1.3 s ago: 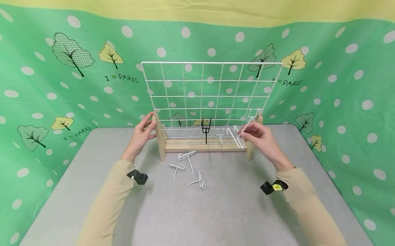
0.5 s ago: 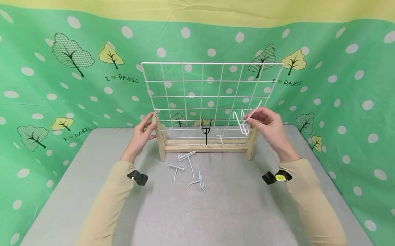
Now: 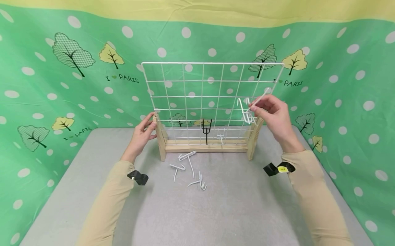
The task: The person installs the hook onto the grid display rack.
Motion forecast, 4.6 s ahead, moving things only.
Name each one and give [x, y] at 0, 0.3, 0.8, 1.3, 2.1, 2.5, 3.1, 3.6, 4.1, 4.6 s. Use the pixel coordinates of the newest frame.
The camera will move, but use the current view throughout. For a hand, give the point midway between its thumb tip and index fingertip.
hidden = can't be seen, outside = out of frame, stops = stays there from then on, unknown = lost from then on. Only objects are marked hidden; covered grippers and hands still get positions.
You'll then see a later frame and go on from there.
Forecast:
right hand: [251, 106] [249, 101] [249, 98] [243, 108] [243, 113] [248, 115] [256, 129] [230, 149] [209, 163] [199, 172]

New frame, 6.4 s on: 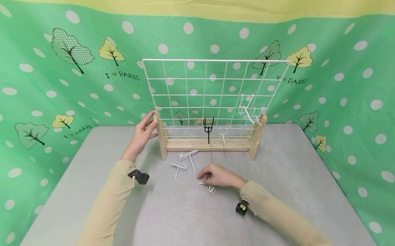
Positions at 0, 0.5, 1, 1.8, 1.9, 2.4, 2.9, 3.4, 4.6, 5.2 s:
short white wire hook: [208, 185] [205, 186] [198, 182] [197, 183] [197, 183] [198, 184] [198, 183] [196, 179] [185, 163] [183, 150]
right hand: [199, 183] [198, 183] [196, 181] [197, 182] [196, 182] [197, 183] [197, 183] [197, 179] [185, 163] [184, 151]

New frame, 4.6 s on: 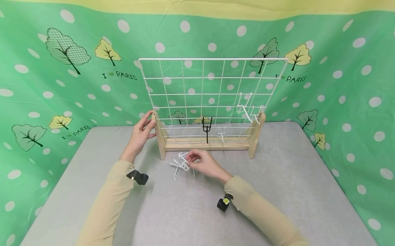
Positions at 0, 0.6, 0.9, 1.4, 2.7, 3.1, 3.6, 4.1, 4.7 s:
short white wire hook: [183, 163] [181, 150] [181, 147] [187, 143] [196, 134] [194, 135] [197, 130] [195, 135] [195, 134]
right hand: [184, 163] [182, 151] [183, 147] [188, 143] [196, 136] [196, 136] [201, 132] [197, 139] [195, 149]

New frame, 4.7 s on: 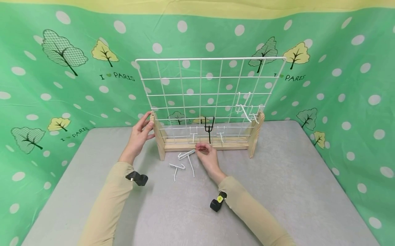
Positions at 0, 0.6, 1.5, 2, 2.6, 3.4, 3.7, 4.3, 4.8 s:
long white wire hook: [188, 156] [188, 156] [188, 156] [187, 156] [188, 159] [188, 155] [185, 155] [178, 156] [175, 147]
right hand: [194, 149] [194, 150] [187, 152] [185, 154] [187, 157] [190, 153] [188, 152] [180, 154] [180, 145]

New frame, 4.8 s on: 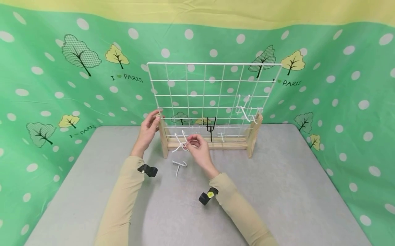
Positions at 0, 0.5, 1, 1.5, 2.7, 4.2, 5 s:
long white wire hook: [180, 143] [178, 134] [179, 125] [180, 117] [180, 102] [177, 108] [177, 108]
right hand: [184, 142] [182, 134] [182, 124] [184, 115] [183, 101] [179, 123] [175, 141]

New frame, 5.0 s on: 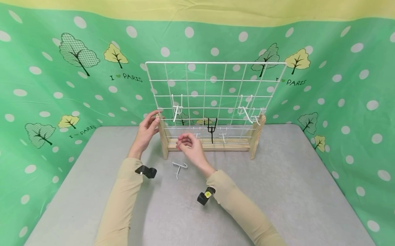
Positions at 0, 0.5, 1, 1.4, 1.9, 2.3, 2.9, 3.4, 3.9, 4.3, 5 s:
short white wire hook: [180, 167] [180, 167] [180, 167] [179, 167] [180, 165] [179, 164] [182, 164] [182, 160] [179, 157] [176, 154] [174, 146]
right hand: [175, 142] [175, 157] [175, 170] [177, 174] [180, 173] [181, 172] [185, 162] [183, 159] [180, 157] [178, 154] [175, 145]

